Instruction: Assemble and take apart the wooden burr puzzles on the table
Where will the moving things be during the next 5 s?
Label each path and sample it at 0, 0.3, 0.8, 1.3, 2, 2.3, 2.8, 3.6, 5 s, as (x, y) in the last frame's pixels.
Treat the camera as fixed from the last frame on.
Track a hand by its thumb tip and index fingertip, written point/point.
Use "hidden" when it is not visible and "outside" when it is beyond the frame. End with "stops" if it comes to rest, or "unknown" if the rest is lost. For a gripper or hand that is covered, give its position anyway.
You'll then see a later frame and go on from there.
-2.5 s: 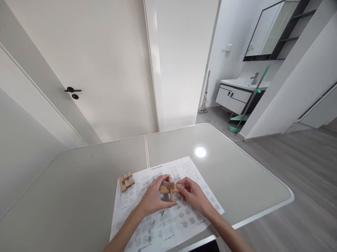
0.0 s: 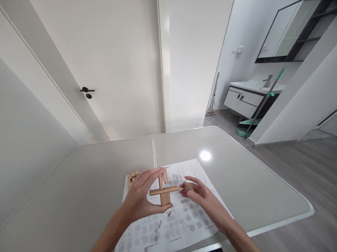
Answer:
flat brown wooden piece with narrow side notch: (186, 188) (184, 201) (186, 198) (186, 198) (186, 198) (186, 198) (186, 198) (185, 196) (139, 203)
flat brown wooden piece with wide side notch: (164, 190) (165, 193) (167, 201) (170, 198) (175, 206) (172, 195) (175, 192) (180, 189) (138, 195)
flat brown wooden piece with oval slot: (165, 190) (164, 193) (167, 201) (170, 214) (181, 214) (187, 225) (199, 206) (191, 200) (142, 212)
left hand: (169, 203)/(167, 171) (170, 206)/(164, 171) (174, 220)/(170, 178) (174, 220)/(179, 190) (173, 206)/(179, 208) (168, 187)/(173, 193) (180, 192)/(175, 201) (193, 211)/(182, 180) (140, 209)/(141, 188)
right hand: (187, 192)/(183, 180) (184, 210)/(183, 183) (185, 209)/(177, 195) (185, 216)/(176, 215) (189, 209)/(188, 216) (198, 214)/(194, 217) (203, 190)/(202, 200) (195, 189)/(191, 192) (196, 194)/(194, 194)

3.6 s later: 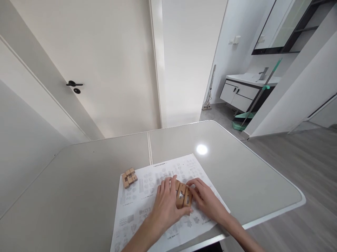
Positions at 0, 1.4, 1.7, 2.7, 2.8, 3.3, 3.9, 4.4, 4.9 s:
flat brown wooden piece with narrow side notch: (181, 195) (134, 204) (132, 204) stops
flat brown wooden piece with wide side notch: (176, 186) (134, 195) (133, 193) (131, 189) stops
flat brown wooden piece with oval slot: (188, 197) (137, 212) (133, 212) (126, 213) stops
small pale notched wooden block: (126, 181) (126, 181) (126, 181) (124, 180) (124, 180) (133, 174) (184, 201) (185, 206) (176, 207)
small pale notched wooden block: (130, 178) (130, 178) (130, 178) (128, 178) (128, 179) (137, 174) (189, 204) (189, 214) (189, 214)
small pale notched wooden block: (134, 175) (134, 175) (134, 175) (133, 176) (132, 176) (142, 171) (192, 198) (193, 202) (198, 200)
left hand: (190, 209)/(178, 178) (134, 210)/(135, 188) (131, 210)/(134, 191) (135, 184)/(130, 173) (136, 182)/(130, 172) (146, 176)/(140, 165) (202, 219)/(190, 202) (200, 222)/(191, 197) (186, 226)/(179, 196)
right hand: (192, 187)/(188, 189) (192, 192)/(190, 191) (193, 193)/(190, 192) (198, 207)/(194, 211) (198, 207)/(194, 211) (199, 207)/(195, 210) (205, 202)/(202, 203) (201, 216)/(196, 210) (200, 213)/(200, 208)

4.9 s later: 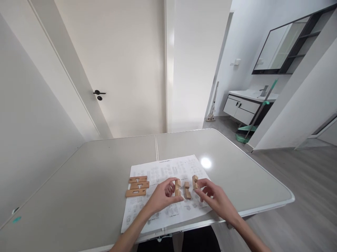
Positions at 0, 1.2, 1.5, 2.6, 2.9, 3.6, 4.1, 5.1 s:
small pale notched wooden block: (187, 190) (187, 190) hidden hidden hidden (186, 190) (184, 186) (175, 188)
small pale notched wooden block: (195, 183) (177, 186) (175, 187) (175, 188) (174, 186) (171, 181) (171, 181) (171, 186)
left hand: (184, 199)/(180, 181) (180, 197)/(174, 178) (181, 199)/(177, 180) (181, 203)/(178, 185) (181, 202)/(177, 184) (176, 193)/(172, 177) (177, 192)/(172, 175) (180, 200)/(176, 180)
right hand: (196, 189)/(196, 188) (186, 181)/(182, 181) (180, 189)/(177, 185) (179, 188)/(178, 186) (179, 187)/(178, 186) (189, 192)/(187, 188) (190, 191)/(185, 186) (180, 191)/(174, 190)

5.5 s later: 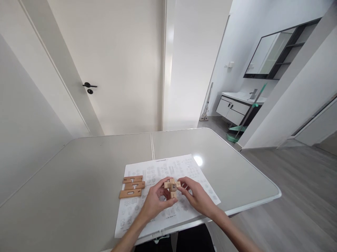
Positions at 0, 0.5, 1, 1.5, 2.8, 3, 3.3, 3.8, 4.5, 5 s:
flat brown wooden piece with narrow side notch: (135, 185) (135, 185) (135, 185) (135, 185) (135, 185) (136, 186) (141, 188) (177, 187) (181, 185) (181, 185)
flat brown wooden piece with wide side notch: (133, 179) (133, 179) (133, 179) (133, 179) (133, 179) (135, 180) (140, 181) (174, 181) (168, 174) (177, 180)
flat brown wooden piece with oval slot: (130, 193) (130, 193) (130, 193) (130, 193) (130, 193) (131, 195) (137, 196) (176, 195) (177, 202) (185, 173)
small pale notched wooden block: (173, 192) (176, 193) (176, 192) (185, 174) (194, 157) stops
small pale notched wooden block: (173, 185) (176, 189) (176, 188) (185, 172) (194, 156) stops
small pale notched wooden block: (172, 185) (174, 191) (174, 189) (183, 172) (193, 157) stops
left hand: (178, 199)/(174, 178) (180, 203)/(177, 181) (179, 202)/(176, 180) (176, 192)/(172, 175) (142, 197)/(142, 181) (133, 199)/(133, 175) (138, 200)/(137, 179) (177, 194)/(171, 178) (164, 174)/(163, 184) (173, 182)/(173, 190)
right hand: (180, 187)/(177, 187) (181, 188)/(185, 199) (181, 188)/(186, 199) (190, 173)/(190, 182) (194, 185)/(198, 195) (195, 186)/(198, 195) (194, 185)/(197, 195) (195, 185)/(197, 194) (183, 204)/(185, 206) (190, 182)/(184, 173)

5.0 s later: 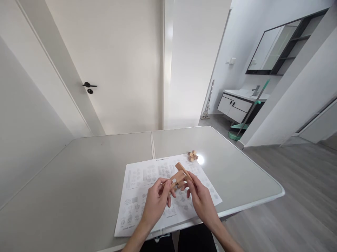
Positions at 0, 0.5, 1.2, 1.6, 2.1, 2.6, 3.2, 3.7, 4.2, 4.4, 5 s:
flat brown wooden piece with wide side notch: (175, 179) (178, 179) (180, 180) (184, 180) (187, 179) (186, 179) (182, 190) (182, 184) (183, 182) (183, 181) (161, 182)
flat brown wooden piece with oval slot: (184, 172) (184, 171) (186, 171) (189, 171) (182, 177) (180, 177) (178, 179) (177, 182) (178, 181) (178, 181) (159, 178)
left hand: (172, 181)/(173, 189) (174, 180)/(175, 190) (175, 181)/(177, 190) (177, 182)/(179, 190) (183, 182)/(183, 189) (185, 183)/(184, 190) (183, 187)/(184, 196) (181, 184)/(185, 194) (181, 185)/(186, 197) (182, 184)/(186, 196) (160, 182)/(166, 186)
right hand: (189, 181)/(183, 172) (194, 186)/(187, 170) (193, 185)/(188, 169) (194, 186)/(191, 170) (192, 193)/(185, 175) (193, 189)/(183, 173) (191, 189)/(181, 176) (192, 192)/(180, 179) (192, 193)/(180, 181) (192, 192)/(180, 181) (177, 190)/(181, 175)

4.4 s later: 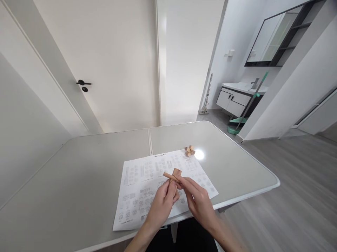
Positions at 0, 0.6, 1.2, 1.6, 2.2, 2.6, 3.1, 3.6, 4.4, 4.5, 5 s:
flat brown wooden piece with narrow side notch: hidden (173, 181) (183, 176) (186, 174) (178, 168) (174, 169) (175, 168) (176, 169) (174, 170) stops
flat brown wooden piece with wide side notch: (175, 177) (154, 178) (153, 178) (153, 173) (164, 171) (166, 176) (167, 174) (170, 173) (178, 175) stops
flat brown wooden piece with oval slot: (172, 177) (153, 175) (152, 175) (152, 171) (164, 170) (163, 170) (164, 168) (165, 166) (181, 173) (182, 175) (181, 176)
left hand: (176, 180)/(181, 191) (154, 178)/(161, 182) (153, 180)/(160, 181) (154, 175)/(160, 176) (163, 172)/(167, 180) (165, 174)/(165, 186) (166, 172)/(167, 184) (168, 170)/(165, 185) (177, 181)/(174, 191) (178, 181)/(176, 191) (175, 180)/(176, 192)
right hand: (186, 187)/(175, 176) (173, 185)/(177, 170) (179, 180)/(185, 165) (185, 181)/(183, 165) (182, 175)/(174, 172) (179, 177)/(168, 172) (181, 172)/(176, 173) (183, 172)/(176, 165) (183, 175)/(179, 180) (183, 175)/(178, 184) (183, 179)/(181, 189)

